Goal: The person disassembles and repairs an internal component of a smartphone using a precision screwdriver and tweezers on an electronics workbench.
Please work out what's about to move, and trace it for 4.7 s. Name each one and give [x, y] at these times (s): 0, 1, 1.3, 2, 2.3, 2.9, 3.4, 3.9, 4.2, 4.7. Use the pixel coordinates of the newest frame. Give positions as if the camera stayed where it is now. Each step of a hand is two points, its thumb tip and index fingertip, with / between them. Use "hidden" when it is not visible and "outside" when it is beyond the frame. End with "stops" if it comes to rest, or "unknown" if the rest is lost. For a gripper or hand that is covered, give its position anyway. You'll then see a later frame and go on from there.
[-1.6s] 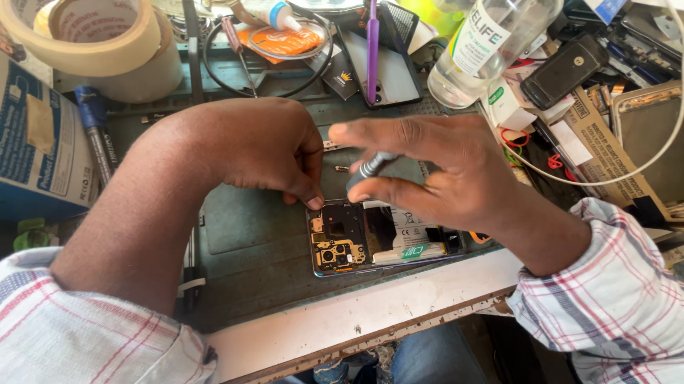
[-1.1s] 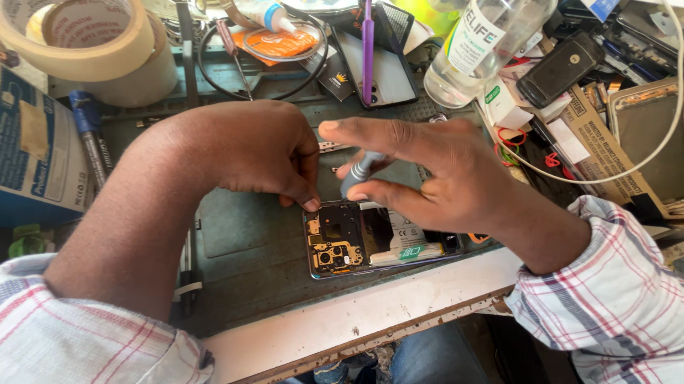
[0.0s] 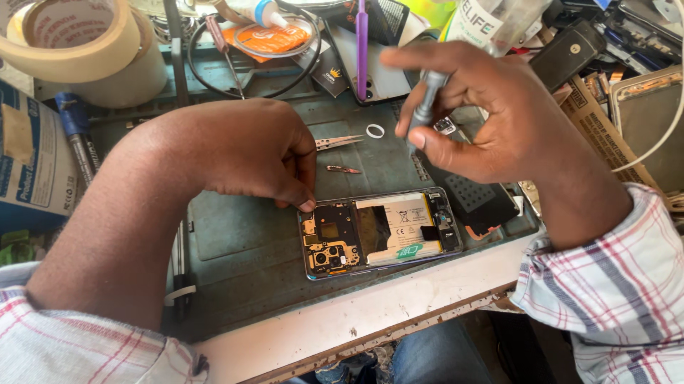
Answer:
grey precision screwdriver: [424, 111] [467, 201] [460, 203] [472, 124] [466, 134] [464, 136] [429, 94] [451, 101] [441, 106] [436, 110]
left hand: [303, 208]/[296, 200] [301, 194]/[291, 194] [301, 191]/[290, 194] [362, 156]/[359, 149] [382, 142]/[393, 141] [387, 165]/[400, 158] [344, 137]/[352, 141] [349, 153]/[355, 152] [355, 155]/[359, 156] [354, 158]/[362, 160]
right hand: [419, 130]/[395, 56] [457, 236]/[456, 220] [455, 234]/[458, 217] [431, 159]/[425, 147] [408, 151]/[416, 135] [403, 163]/[419, 129] [407, 116]/[392, 111] [450, 123]/[437, 89] [444, 128]/[426, 99] [434, 133]/[421, 103]

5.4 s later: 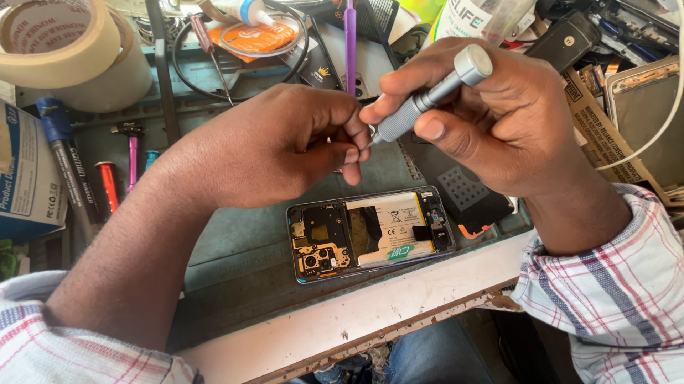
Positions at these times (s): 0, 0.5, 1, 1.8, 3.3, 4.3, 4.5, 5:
grey precision screwdriver: [421, 103] [419, 99] [411, 115] [336, 207] [327, 232] [331, 226] stops
left hand: [351, 151]/[361, 151] [357, 159]/[364, 156] [325, 172]/[315, 168] [292, 217]/[267, 199] [283, 212]/[268, 200] [279, 207]/[273, 200] [290, 207]/[276, 201] [280, 206]/[274, 201]
right hand: [424, 123]/[399, 83] [411, 129]/[422, 33] [404, 146]/[427, 26] [340, 227]/[317, 152] [332, 260]/[301, 203] [334, 251]/[299, 191] [332, 252]/[294, 185] [337, 250]/[304, 191]

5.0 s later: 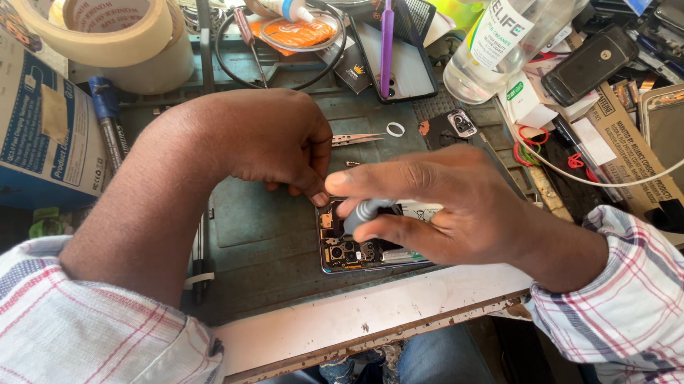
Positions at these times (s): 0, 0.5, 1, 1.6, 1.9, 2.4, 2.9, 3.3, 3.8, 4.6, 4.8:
grey precision screwdriver: [363, 211] [363, 208] [366, 215] [460, 161] [446, 187] [448, 190] [445, 193] stops
left hand: [309, 195]/[303, 190] [325, 205]/[309, 192] [310, 193]/[308, 188] [321, 207]/[301, 187] stops
right hand: [365, 238]/[343, 176] [360, 231]/[336, 167] [367, 239]/[339, 180] [467, 188]/[427, 132] [451, 216]/[410, 168] [455, 220]/[412, 173] [450, 221]/[405, 175] [450, 220]/[404, 174] [450, 226]/[403, 185] stops

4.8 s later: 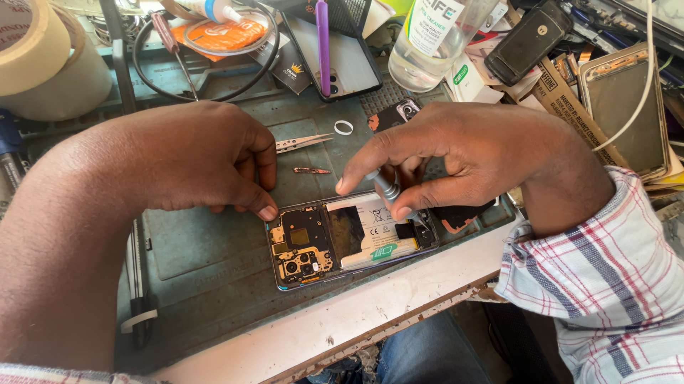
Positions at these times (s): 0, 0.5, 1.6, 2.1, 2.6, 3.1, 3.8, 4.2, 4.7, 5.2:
grey precision screwdriver: [388, 190] [388, 189] [392, 158] [399, 82] [396, 72] [408, 70] [410, 79] [410, 88] stops
tiny screw: hidden hidden hidden [348, 177] [331, 156] [329, 146] [330, 147] [329, 142] [329, 135] [329, 141]
left hand: [272, 222]/[256, 195] [269, 221]/[254, 196] [273, 222]/[260, 196] [330, 205]/[358, 171] [318, 169]/[335, 156] [329, 170]/[327, 158] [318, 158]/[333, 152] [323, 154]/[325, 153] [324, 142]/[333, 145] [328, 147]/[337, 157]
right hand: [399, 218]/[346, 185] [398, 218]/[347, 184] [398, 185]/[351, 137] [392, 102]/[407, 28] [390, 91]/[415, 28] [397, 88]/[434, 13] [393, 99]/[437, 16] [394, 108]/[434, 28] [400, 112]/[433, 23] [393, 113]/[426, 26]

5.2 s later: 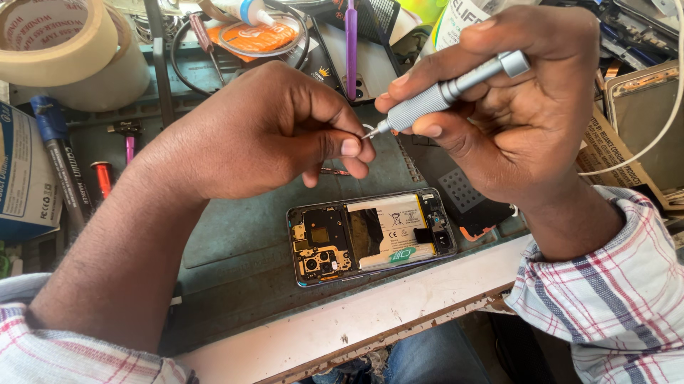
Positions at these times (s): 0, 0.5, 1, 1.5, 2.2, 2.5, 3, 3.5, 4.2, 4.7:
grey precision screwdriver: [445, 94] [435, 104] [354, 170] [320, 241] [318, 245] [315, 247] [309, 260] [314, 260] [307, 279] [313, 271]
left hand: [359, 145]/[366, 156] [366, 159]/[377, 152] [286, 217]/[258, 203] [289, 219]/[258, 204] unknown
right hand: [429, 115]/[472, 31] [418, 130]/[462, 40] [349, 195]/[339, 123] [326, 269]/[295, 210] [326, 276]/[292, 222] [325, 283]/[293, 224] [322, 287]/[286, 235] [322, 296]/[297, 243] [327, 289]/[295, 248] [326, 288]/[292, 240]

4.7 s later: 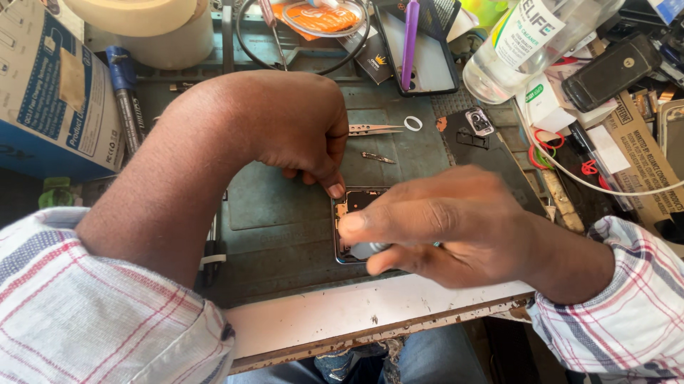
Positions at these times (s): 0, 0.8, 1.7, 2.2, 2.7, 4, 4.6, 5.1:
grey precision screwdriver: [369, 249] [407, 213] [471, 184] [476, 184] [479, 181] [472, 188] [484, 163] [494, 218]
right hand: [376, 268]/[357, 214] [400, 248]/[382, 178] [472, 216]/[427, 170] [475, 217]/[431, 169] [477, 217]/[429, 170] [470, 222]/[425, 176] [487, 192]/[446, 175] [487, 246]/[481, 238]

